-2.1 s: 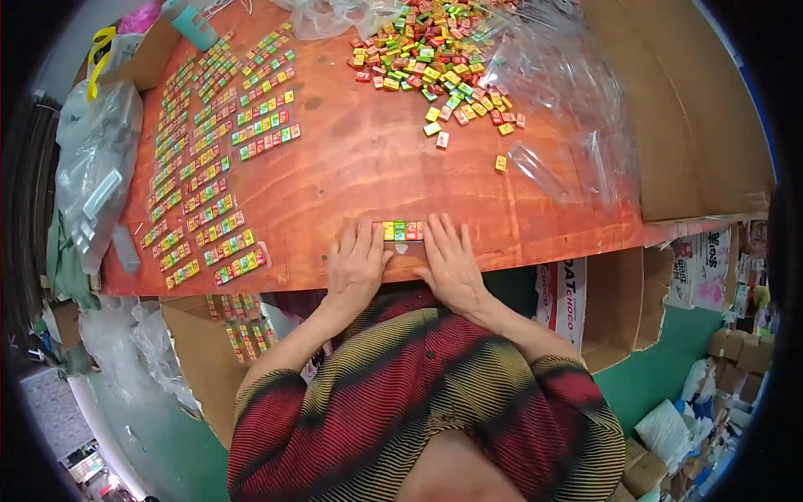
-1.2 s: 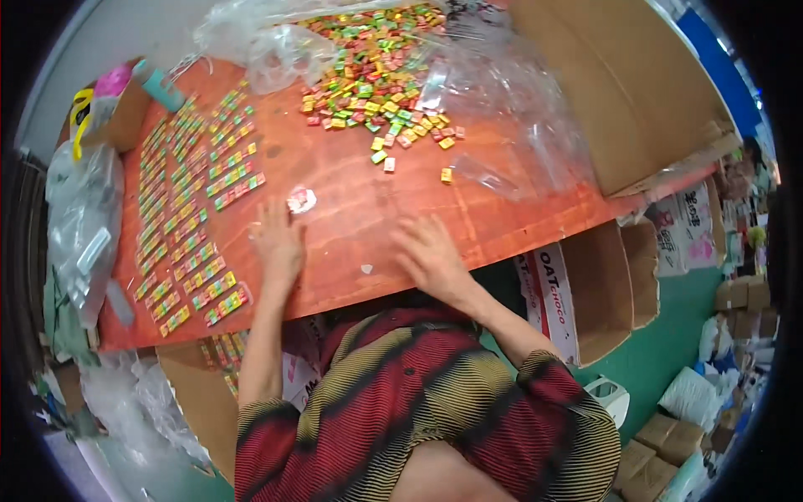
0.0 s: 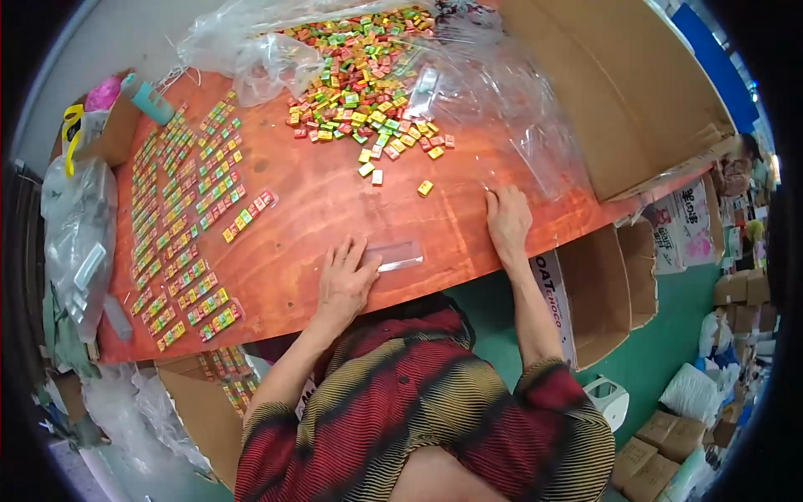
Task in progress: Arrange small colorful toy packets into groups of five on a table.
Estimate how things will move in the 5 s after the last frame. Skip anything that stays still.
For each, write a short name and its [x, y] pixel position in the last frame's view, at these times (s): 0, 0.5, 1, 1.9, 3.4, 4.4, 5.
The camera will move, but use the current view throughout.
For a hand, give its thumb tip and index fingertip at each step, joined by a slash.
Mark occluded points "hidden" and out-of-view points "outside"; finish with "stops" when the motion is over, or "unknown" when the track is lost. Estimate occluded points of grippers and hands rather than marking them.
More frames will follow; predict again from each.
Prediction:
clear plastic tray: [389, 257] [367, 270] [354, 274] stops
clear plastic tray: [494, 179] [439, 235] [433, 240] hidden hidden hidden hidden
yellow toy packet: [425, 188] [425, 188] [424, 186] [339, 186] [348, 197] stops
yellow-green toy packet: [366, 168] [366, 168] [366, 168] [360, 178] [356, 194] [363, 191] [363, 191]
left hand: [374, 276]/[378, 259] [356, 289]/[356, 272] [353, 250]/[349, 222] [348, 198]/[342, 185] [362, 212]/[362, 178] [337, 164]/[340, 149] [337, 196]/[339, 180]
right hand: [491, 198]/[497, 198] [449, 248]/[450, 240] [430, 208]/[435, 182] [366, 182]/[371, 168] [385, 194]/[381, 172] [378, 204]/[370, 181] [357, 169]/[357, 160]

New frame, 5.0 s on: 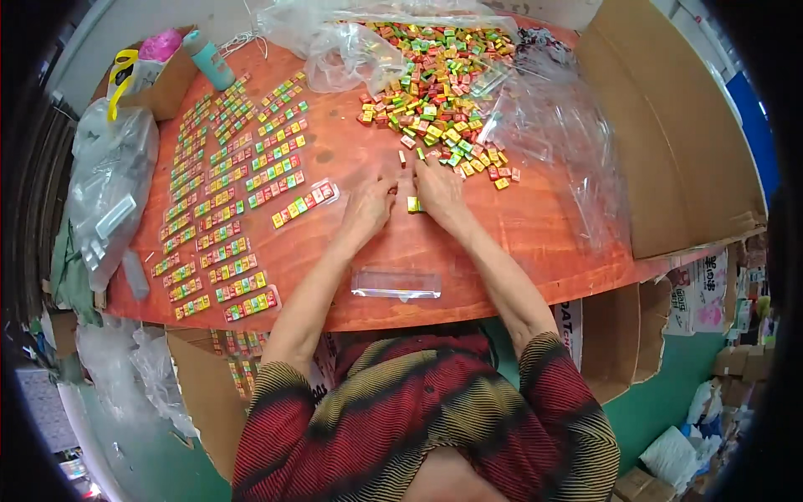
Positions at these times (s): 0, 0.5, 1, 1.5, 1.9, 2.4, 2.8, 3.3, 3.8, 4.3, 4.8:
yellow-green toy packet: [424, 204] [424, 204] [423, 203] [418, 206] [409, 205] [414, 206] [411, 210] [413, 207] [417, 206] [405, 234] [386, 272]
red toy packet: [434, 205] [437, 206] [434, 205] [435, 209] [435, 209] [435, 209] [435, 209] [435, 209] [437, 209] [422, 240] [406, 275]
yellow toy packet: hidden [446, 208] [446, 210] [445, 212] [445, 212] [445, 212] [445, 212] [445, 212] [445, 211] [431, 242] [415, 276]
red toy packet: hidden hidden hidden hidden hidden [422, 209] [418, 211] [423, 209] [427, 207] [414, 234] [395, 273]
left hand: [393, 201]/[398, 186] [416, 220]/[419, 192] [421, 217]/[424, 195] [415, 219]/[415, 200] [408, 217]/[408, 199] [415, 222]/[418, 197] [413, 222]/[417, 199] [397, 226]/[399, 198] [418, 225]/[421, 198] [406, 246]/[408, 227] [392, 299]/[379, 264]
right hand: [418, 178]/[419, 170] [457, 198]/[459, 183] [436, 210]/[435, 190] [429, 156]/[437, 150] [426, 189]/[431, 185] [430, 223]/[429, 198] [426, 223]/[424, 200] [459, 201]/[463, 192] [443, 222]/[447, 201] [429, 242]/[427, 226] [418, 302]/[421, 270]

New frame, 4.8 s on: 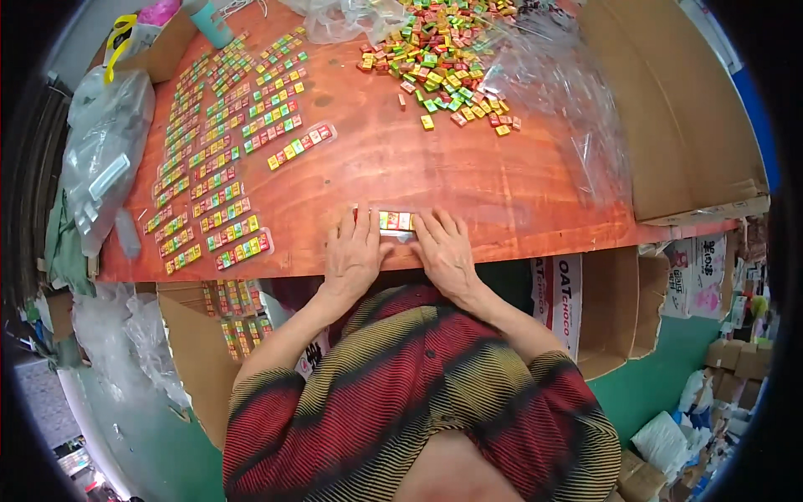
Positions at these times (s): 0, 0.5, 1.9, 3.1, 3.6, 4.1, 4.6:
clear plastic tray: [393, 223] [390, 222] [292, 164] stops
clear plastic tray: hidden hidden [476, 214] [403, 196] [401, 200] [399, 207] [399, 207]
clear plastic tray: hidden hidden hidden [560, 173] [510, 208] hidden hidden
left hand: [389, 249]/[376, 211] [396, 255]/[377, 210] [371, 194]/[361, 160] [392, 219]/[395, 196] [389, 222]/[393, 203] [398, 224]/[397, 203] [437, 108]/[428, 78]
right hand: [416, 252]/[419, 218] [404, 275]/[418, 220] [495, 221]/[505, 195] [551, 179]/[558, 169] [503, 207]/[506, 193] [534, 178]/[542, 161] [456, 147]/[455, 113]

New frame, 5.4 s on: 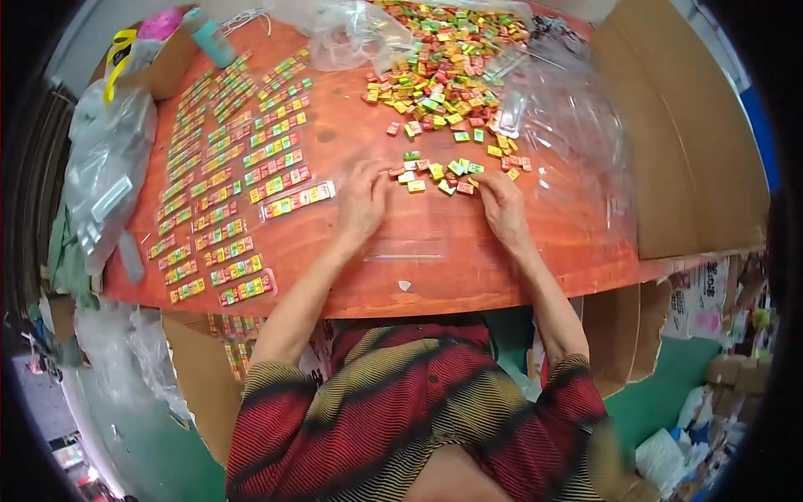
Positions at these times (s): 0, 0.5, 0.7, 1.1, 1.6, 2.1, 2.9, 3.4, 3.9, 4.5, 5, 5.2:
left hand: [391, 182]/[399, 169] [399, 182]/[402, 170] [398, 183]/[390, 173] [393, 190]/[386, 177] [391, 190]/[387, 176] [385, 196]/[379, 177] [387, 192]/[388, 171] [377, 201]/[373, 179] [374, 205]/[366, 179] [370, 211]/[367, 188] [388, 192]/[377, 167] [399, 194]/[392, 168]
right hand: [479, 188]/[473, 178] [422, 194]/[421, 183] [438, 192]/[433, 182] [419, 178]/[425, 168] [415, 177]/[417, 170] [395, 175]/[393, 169] [402, 176]/[395, 163] [395, 184]/[390, 171] [388, 187]/[375, 179] [375, 196]/[378, 188] [404, 181]/[402, 166] [409, 189]/[404, 173]

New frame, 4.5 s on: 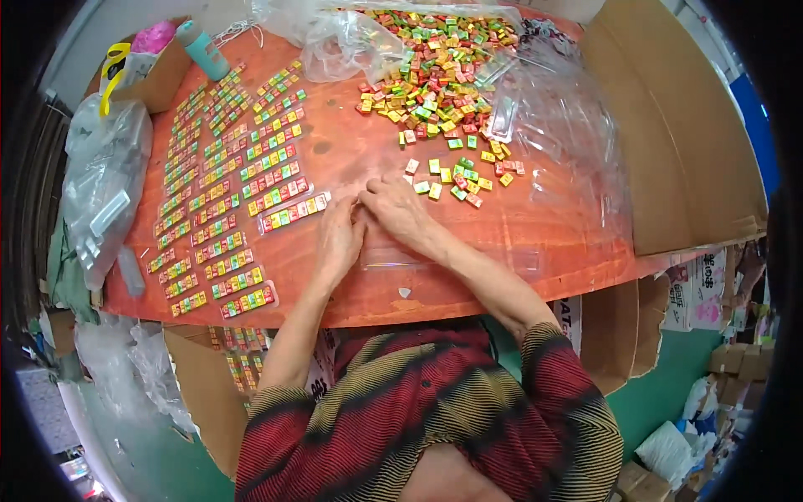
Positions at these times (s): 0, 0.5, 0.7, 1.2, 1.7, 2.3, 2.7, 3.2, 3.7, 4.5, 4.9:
red toy packet: hidden [387, 187] [394, 186] [411, 185] [407, 198] [406, 200] [408, 197] [407, 199] [406, 200] stops
red toy packet: hidden hidden hidden hidden hidden hidden hidden [494, 195] [436, 203] [433, 204] [430, 218]
left hand: [364, 220]/[360, 198] [381, 201]/[369, 177] [392, 203]/[384, 177] [414, 202]/[408, 178] [405, 209]/[407, 192] [405, 209]/[404, 193] [407, 210]/[405, 193] [405, 206]/[404, 191] [406, 209]/[404, 194] [413, 215]/[414, 196] [408, 215]/[411, 197]
right hand: [369, 206]/[371, 197] [397, 190]/[394, 175] [402, 197]/[396, 182] [421, 198]/[428, 181] [444, 197]/[440, 184] [480, 194]/[477, 185] [492, 183]/[490, 174] [500, 195]/[498, 186] [476, 198]/[475, 191] [432, 219]/[432, 195] [426, 215]/[424, 196]

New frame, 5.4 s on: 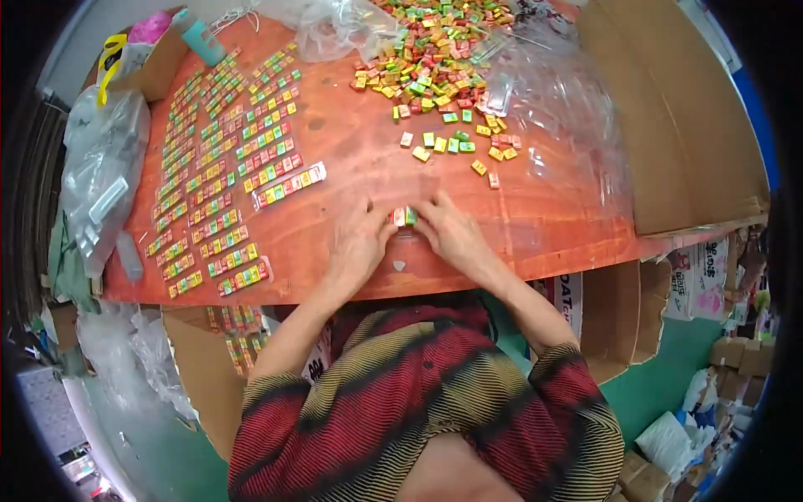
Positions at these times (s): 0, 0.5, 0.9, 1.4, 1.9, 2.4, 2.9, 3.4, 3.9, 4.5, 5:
clear plastic tray: [397, 231] [401, 227] [395, 224] [322, 217] [292, 215] stops
clear plastic tray: [504, 236] [504, 236] [504, 236] [504, 236] [481, 226] [405, 228] [398, 233] stops
green toy packet: [410, 216] [409, 227] [405, 224] [355, 214] [306, 206] stops
red toy packet: [424, 210] [420, 229] [415, 225] [365, 212] [315, 200] stops
left hand: [396, 229]/[393, 211] [393, 261]/[378, 219] [402, 265]/[380, 219] [364, 236]/[336, 207] [371, 243]/[356, 211] [386, 207]/[377, 176] [402, 160]/[406, 141] [407, 157]/[407, 141] [414, 176]/[408, 139] [438, 170]/[439, 144] [408, 166]/[404, 148]
right hand: [421, 222]/[419, 205] [424, 260]/[427, 220] [414, 269]/[423, 216] [453, 229]/[444, 209] [489, 245]/[491, 223] [438, 191]/[433, 169] [441, 154]/[438, 145] [426, 160]/[421, 146] [445, 155]/[440, 146] [454, 153]/[449, 145] [423, 117]/[420, 112]

